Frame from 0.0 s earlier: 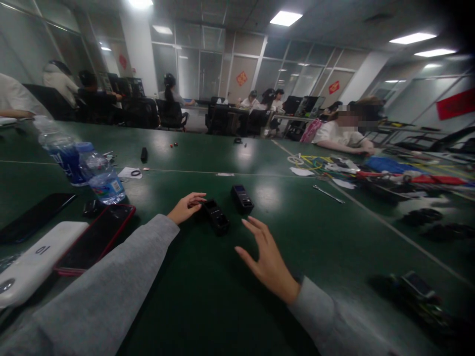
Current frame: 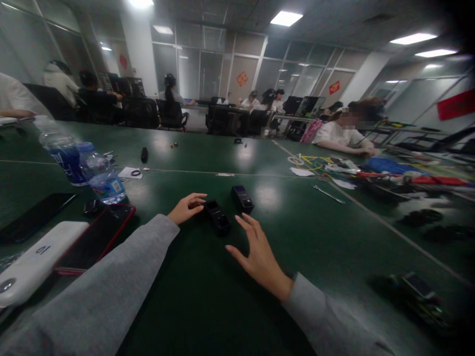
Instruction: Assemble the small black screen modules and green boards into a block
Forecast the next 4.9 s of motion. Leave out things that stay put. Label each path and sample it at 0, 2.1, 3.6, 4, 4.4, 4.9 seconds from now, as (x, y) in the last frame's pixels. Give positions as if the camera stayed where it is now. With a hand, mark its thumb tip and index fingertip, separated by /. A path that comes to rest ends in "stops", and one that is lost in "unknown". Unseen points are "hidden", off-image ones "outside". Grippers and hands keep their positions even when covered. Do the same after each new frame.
small black screen module: (216, 216) (366, 275) (210, 211) stops
left hand: (204, 208)/(207, 196) (207, 211)/(211, 205) (206, 201)/(209, 193) (204, 200)/(206, 195) (204, 201)/(206, 196) (205, 200)/(210, 193)
right hand: (231, 246)/(238, 217) (368, 292)/(370, 260) (215, 231)/(210, 214) stops

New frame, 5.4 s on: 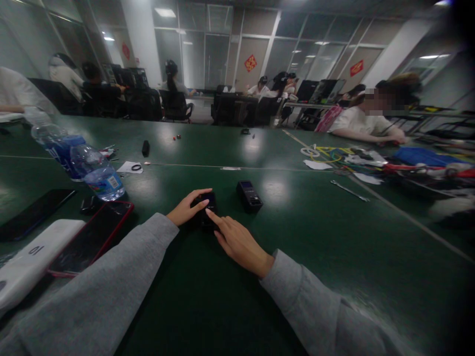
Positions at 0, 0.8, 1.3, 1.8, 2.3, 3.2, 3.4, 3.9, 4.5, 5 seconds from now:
small black screen module: (249, 196) (249, 196) (249, 196) (249, 196) (249, 196) (248, 196) (243, 198) (224, 207) stops
left hand: (207, 202)/(211, 190) (208, 205)/(212, 190) (209, 206)/(211, 190) (209, 205)/(211, 190) (207, 203)/(211, 190) (210, 221)/(206, 183) (211, 222)/(211, 187) (211, 218)/(213, 190) stops
right hand: (218, 234)/(209, 211) (217, 234)/(208, 213) (217, 235)/(208, 212) (216, 235)/(208, 212) (217, 235)/(208, 212) (246, 206)/(253, 189) (241, 208)/(247, 190) (226, 226)/(226, 201) stops

